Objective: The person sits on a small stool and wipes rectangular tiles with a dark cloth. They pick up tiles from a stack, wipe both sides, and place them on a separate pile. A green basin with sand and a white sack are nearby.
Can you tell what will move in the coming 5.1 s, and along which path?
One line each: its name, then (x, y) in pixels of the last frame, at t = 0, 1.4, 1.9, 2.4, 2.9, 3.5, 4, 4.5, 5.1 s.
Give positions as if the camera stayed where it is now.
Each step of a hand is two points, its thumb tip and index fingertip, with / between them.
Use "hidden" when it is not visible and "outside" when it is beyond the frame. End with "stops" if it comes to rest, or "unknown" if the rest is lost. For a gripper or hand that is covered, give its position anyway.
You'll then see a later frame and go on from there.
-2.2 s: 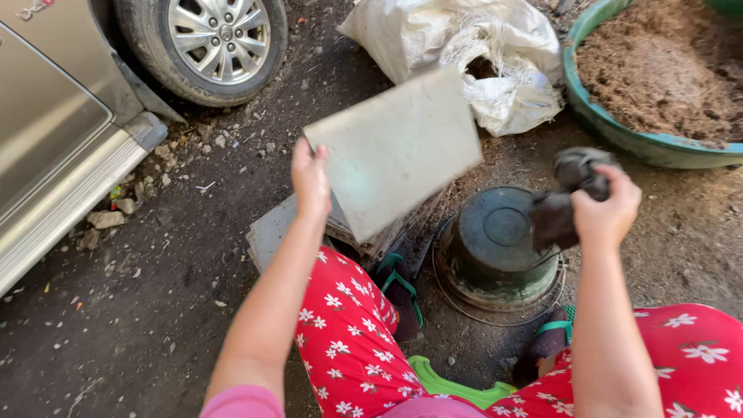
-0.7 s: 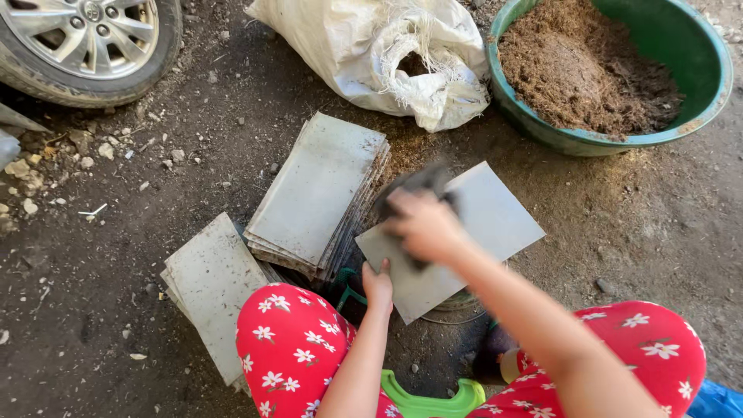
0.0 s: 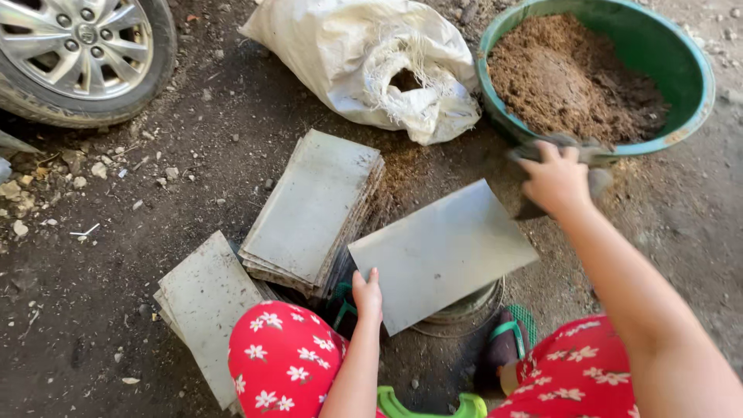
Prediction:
gray rectangular tile: (441, 255) (437, 257) (446, 278) (436, 274) (435, 259) (442, 259) stops
dark cloth: (557, 174) (571, 222) (543, 213) (494, 221) (468, 264) (476, 277) stops
left hand: (374, 268)/(369, 267) (448, 202)/(443, 172) (397, 243)/(362, 240) (384, 289)/(372, 293) (388, 276)/(376, 281) (387, 277)/(373, 283) (380, 285)/(372, 288) stops
right hand: (526, 188)/(515, 166) (586, 212)/(585, 182) (544, 207)/(542, 179) (480, 238)/(472, 226) (480, 305)/(467, 279) outside outside unknown

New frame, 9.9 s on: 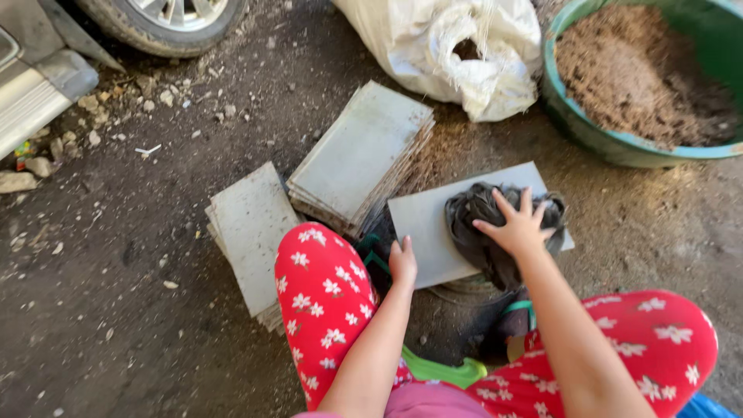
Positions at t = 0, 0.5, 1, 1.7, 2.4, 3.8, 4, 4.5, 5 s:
gray rectangular tile: (478, 225) (468, 226) (472, 224) (472, 206) (487, 221) (526, 149) (526, 155) (531, 152) (560, 159)
dark cloth: (502, 230) (474, 197) (532, 194) (623, 196) (625, 224) (599, 88) (610, 84) (573, 169) (560, 213)
left hand: (408, 233)/(406, 239) (405, 247)/(402, 247) (411, 235)/(407, 237) (407, 187)/(405, 183) (417, 189)/(412, 178) (493, 126)/(497, 69) (517, 128)/(518, 67) (516, 115)/(505, 68) (524, 113)/(540, 105)
right hand: (468, 227)/(484, 191) (469, 193)/(465, 177) (500, 195)/(506, 177) (616, 181)/(630, 151) (639, 188)/(642, 168) (517, 105)/(517, 80) (544, 110)/(554, 89) (625, 136)/(625, 138) (635, 191)/(626, 184)

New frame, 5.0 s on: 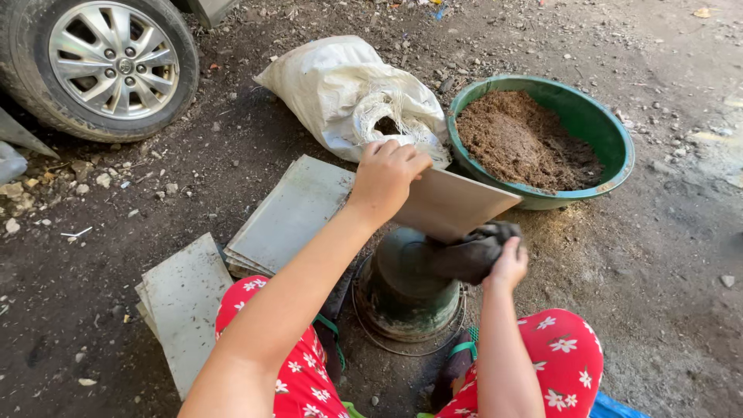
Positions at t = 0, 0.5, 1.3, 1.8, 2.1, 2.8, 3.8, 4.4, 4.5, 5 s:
gray rectangular tile: (447, 203) (416, 263) (418, 266) (415, 271) (417, 273) (407, 285) (399, 280) (400, 264) (400, 264) (398, 283)
dark cloth: (474, 253) (539, 270) (362, 273) (518, 204) (360, 256) (398, 257) (449, 247) (515, 238) (519, 236) (527, 236)
left hand: (413, 170)/(423, 163) (359, 280)/(371, 271) (363, 305)/(364, 294) (363, 306)/(361, 301) (360, 302)/(356, 290) (355, 312)/(350, 303) (357, 313)/(352, 305) (404, 303)/(400, 304) (397, 248)/(390, 253) (387, 237)/(370, 209)
right hand: (523, 227)/(517, 223) (597, 264)/(598, 267) (352, 302)/(343, 285) (504, 206)/(503, 190) (364, 283)/(353, 276) (382, 278)/(372, 268) (444, 280)/(441, 264) (520, 226)/(522, 208) (522, 227)/(524, 208) (528, 226)/(528, 206)

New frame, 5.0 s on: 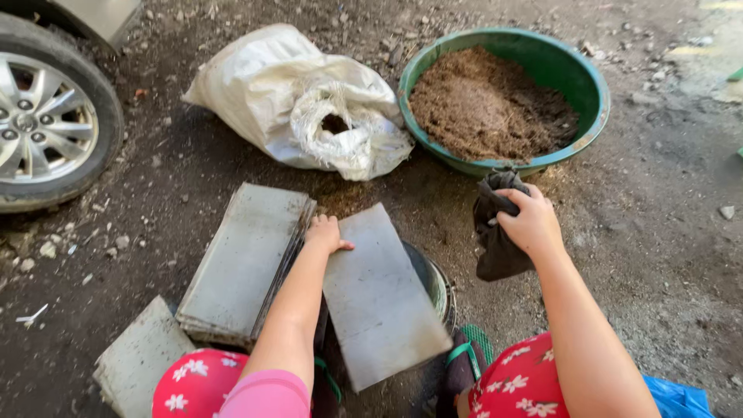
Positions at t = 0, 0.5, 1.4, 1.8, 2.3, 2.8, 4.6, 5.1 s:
gray rectangular tile: (378, 295) (406, 306) (367, 284) (369, 283) (248, 203) (309, 262) hidden hidden
dark cloth: (502, 225) (374, 261) (395, 217) (451, 235) (449, 246) (435, 256) (405, 275) (417, 261)
left hand: (356, 249)/(332, 220) (326, 311)/(324, 316) (324, 330)/(329, 325) (330, 327)/(329, 327) (237, 303)/(227, 299) (290, 320)/(290, 319) (171, 236)/(167, 231) (190, 301)/(192, 304)
right hand: (500, 214)/(497, 191) (376, 285)/(362, 270) (405, 266)/(392, 254) (446, 261)/(441, 247) (466, 228)/(465, 206) (445, 235)/(451, 214) unknown

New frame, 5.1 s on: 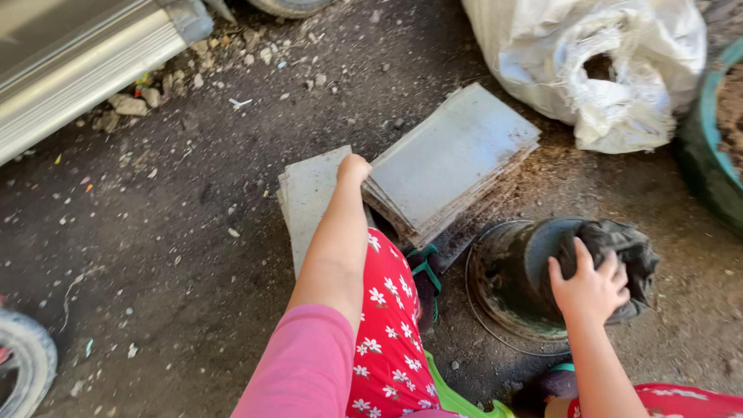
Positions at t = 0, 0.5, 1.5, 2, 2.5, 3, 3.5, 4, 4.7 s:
dirt-speckled gray rectangular tile: (450, 157) (456, 159) (476, 169) (477, 179) (477, 179) (477, 179) (477, 179) (477, 179) (466, 161)
left hand: (369, 165)/(367, 169) (381, 177)/(368, 171) (462, 228)/(454, 217) (365, 128)/(371, 115) (371, 216)/(379, 198) (412, 201)/(419, 186) (431, 197)/(440, 180) (415, 145)/(412, 115) (448, 185)/(445, 185)
right hand: (548, 259)/(577, 236) (554, 264)/(575, 252) (543, 255)/(568, 238) (493, 252)/(474, 245) (461, 315)/(459, 309) (418, 311)/(416, 300) (391, 304)/(388, 293) (438, 301)/(443, 280) (501, 285)/(500, 272)

